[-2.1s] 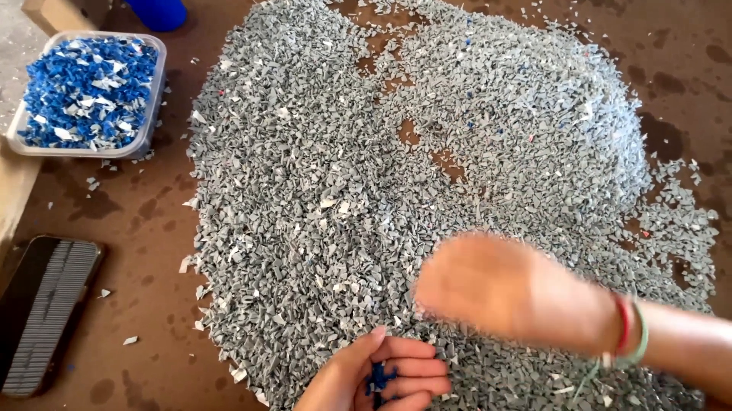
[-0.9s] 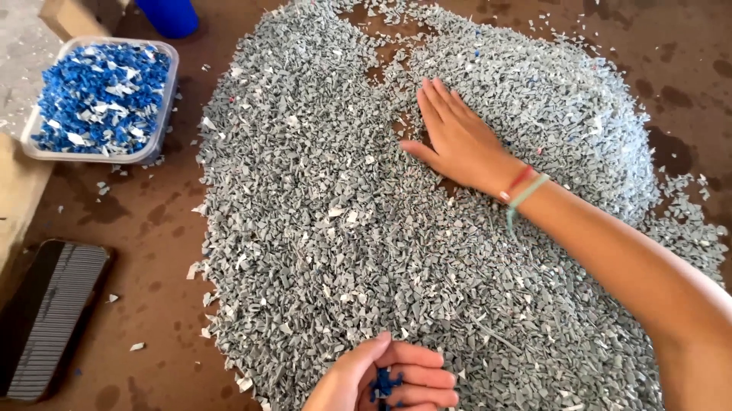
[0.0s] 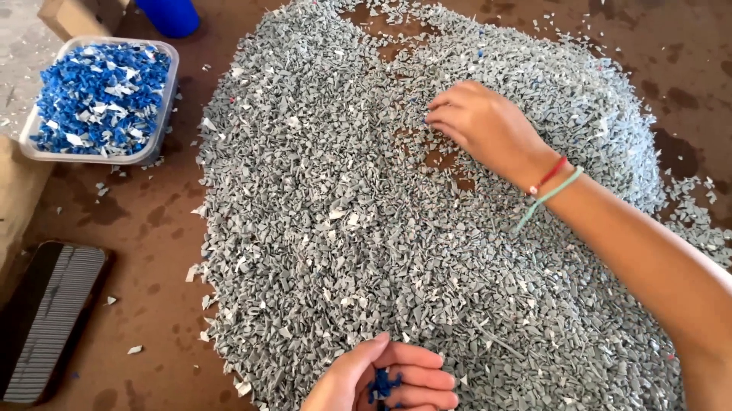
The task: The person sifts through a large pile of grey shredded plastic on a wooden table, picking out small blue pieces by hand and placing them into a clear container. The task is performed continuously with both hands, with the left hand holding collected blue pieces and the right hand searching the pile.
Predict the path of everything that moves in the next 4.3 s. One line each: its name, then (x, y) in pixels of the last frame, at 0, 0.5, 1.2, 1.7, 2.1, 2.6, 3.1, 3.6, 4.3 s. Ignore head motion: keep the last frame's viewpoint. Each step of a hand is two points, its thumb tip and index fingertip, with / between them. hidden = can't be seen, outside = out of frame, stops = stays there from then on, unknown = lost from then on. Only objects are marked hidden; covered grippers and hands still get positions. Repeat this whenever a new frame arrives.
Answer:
left hand: (386, 336)/(439, 360) (383, 336)/(434, 351) (384, 329)/(438, 355) (379, 321)/(427, 346) (393, 323)/(444, 358) (388, 321)/(443, 355) (382, 317)/(438, 353) (382, 324)/(416, 348) (386, 321)/(440, 355)
right hand: (433, 131)/(426, 124) (428, 125)/(430, 119) (420, 230)/(428, 238) (396, 395)/(395, 389) (422, 109)/(415, 98) (412, 109)/(417, 106) (425, 126)/(434, 139) outside (450, 123)/(394, 107)

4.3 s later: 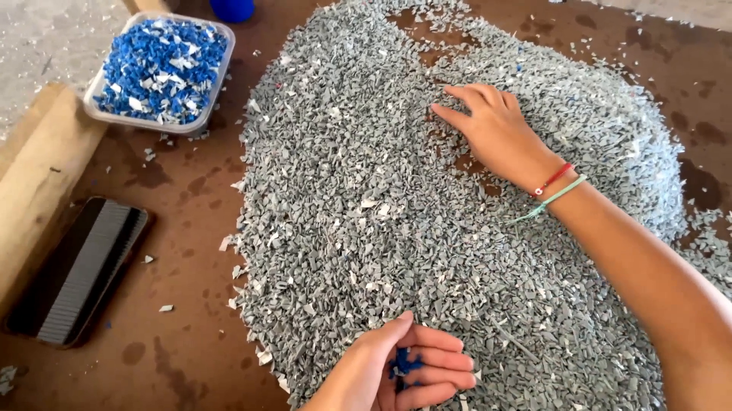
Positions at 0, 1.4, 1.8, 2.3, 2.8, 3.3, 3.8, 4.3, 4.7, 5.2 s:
handful of small blue plastic pieces: (403, 364) (402, 361) (400, 364) (403, 368) (404, 369) (398, 368) (402, 368) (402, 366) (402, 362) (396, 378)
left hand: (411, 308)/(460, 347) (409, 307)/(458, 346) (409, 308)/(456, 346) (413, 311)/(461, 351) (413, 313)/(461, 354) (404, 318)/(451, 348) (407, 318)/(451, 349) (410, 315)/(454, 346) (410, 310)/(458, 347) (405, 314)/(445, 340)
right hand: (487, 129)/(435, 108) (425, 148)/(433, 100) (445, 244)/(423, 176) (519, 229)/(501, 231) (440, 111)/(460, 69) (388, 111)/(403, 72) (480, 60)/(481, 58) (476, 67)/(481, 64) (494, 71)/(503, 85) (432, 387)/(431, 375)

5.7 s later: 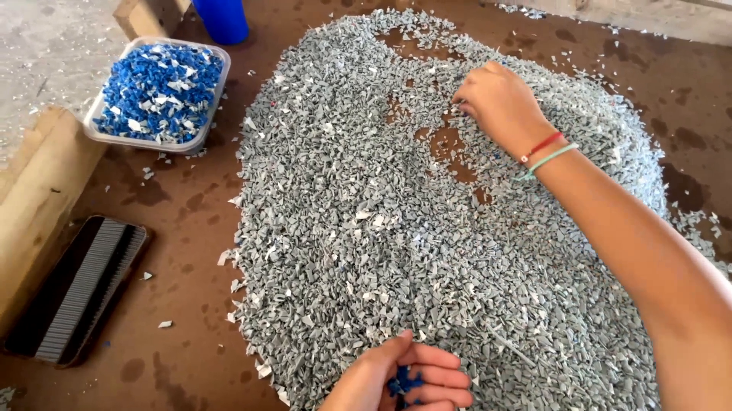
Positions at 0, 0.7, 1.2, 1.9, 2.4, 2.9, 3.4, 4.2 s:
handful of small blue plastic pieces: (401, 384) (403, 378) (402, 378) (402, 377) (401, 377) (403, 377) (404, 377) (381, 338)
left hand: (408, 330)/(458, 366) (409, 326)/(457, 356) (410, 324)/(459, 360) (410, 321)/(459, 360) (409, 320)/(459, 359) (409, 320)/(459, 357) (411, 323)/(459, 356) (373, 299)/(423, 304)
right hand: (458, 112)/(459, 108) (459, 100)/(468, 107) (453, 110)/(463, 107) (452, 118)/(452, 110) (449, 96)/(466, 112) (430, 110)/(430, 103) (421, 112)/(423, 106) (426, 324)/(426, 313)

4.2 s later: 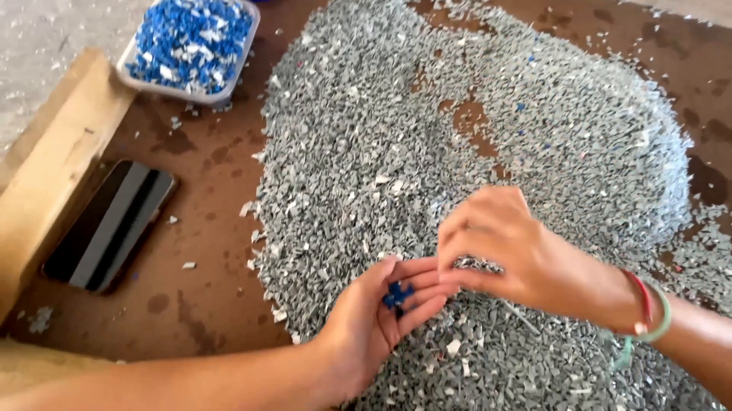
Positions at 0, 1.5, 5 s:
left hand: (391, 258)/(439, 268) outside outside

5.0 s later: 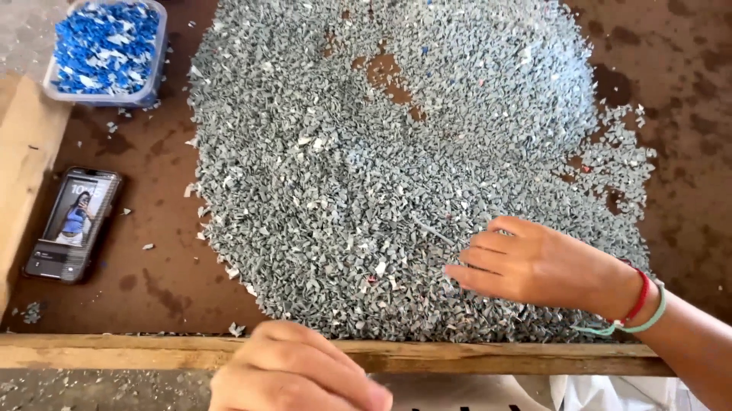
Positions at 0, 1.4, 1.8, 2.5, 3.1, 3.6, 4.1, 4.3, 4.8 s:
few small blue plastic pieces: hidden hidden hidden (339, 278) (330, 271) (331, 258) (335, 251) stops
left hand: outside (325, 212)/(361, 230) (353, 228)/(381, 231) (348, 232)/(382, 260) (344, 224)/(376, 256) (326, 221)/(362, 228) (332, 216)/(366, 241) stops
right hand: (471, 262)/(454, 266) (403, 97)/(405, 110) (399, 238)/(403, 229) (398, 130)/(394, 147) (409, 83)/(411, 71) (328, 242)/(319, 225) (407, 62)/(403, 50) (406, 58)/(403, 50) (383, 56)/(387, 45)

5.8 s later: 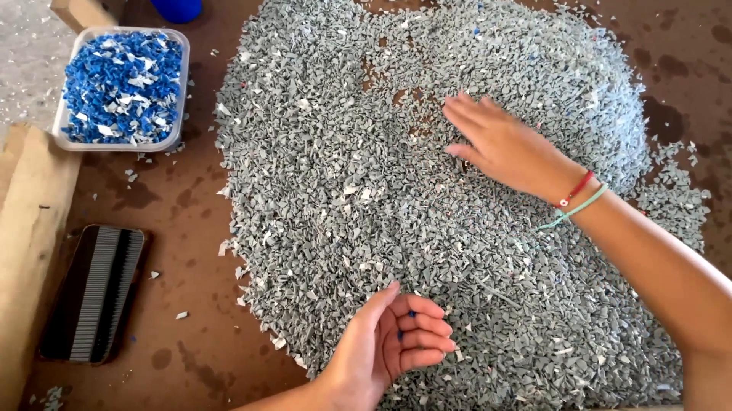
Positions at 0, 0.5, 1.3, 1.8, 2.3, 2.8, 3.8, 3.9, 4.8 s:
few small blue plastic pieces: (406, 324) (406, 326) (408, 328) (408, 325) (411, 330) (414, 329) hidden hidden (410, 355)
left hand: (395, 280)/(441, 313) (396, 282)/(444, 316) (399, 284)/(446, 319) (397, 281)/(444, 315) (398, 285)/(447, 319) (401, 285)/(446, 319) (409, 304)/(433, 326) (408, 304)/(427, 331) (412, 304)/(435, 343)
right hand: (446, 156)/(440, 111) (451, 164)/(445, 129) (440, 147)/(438, 137) (439, 143)/(440, 132) (441, 149)/(438, 137) (441, 149)/(443, 140) outside/(428, 391) (459, 372)/(433, 361) (486, 170)/(481, 161)

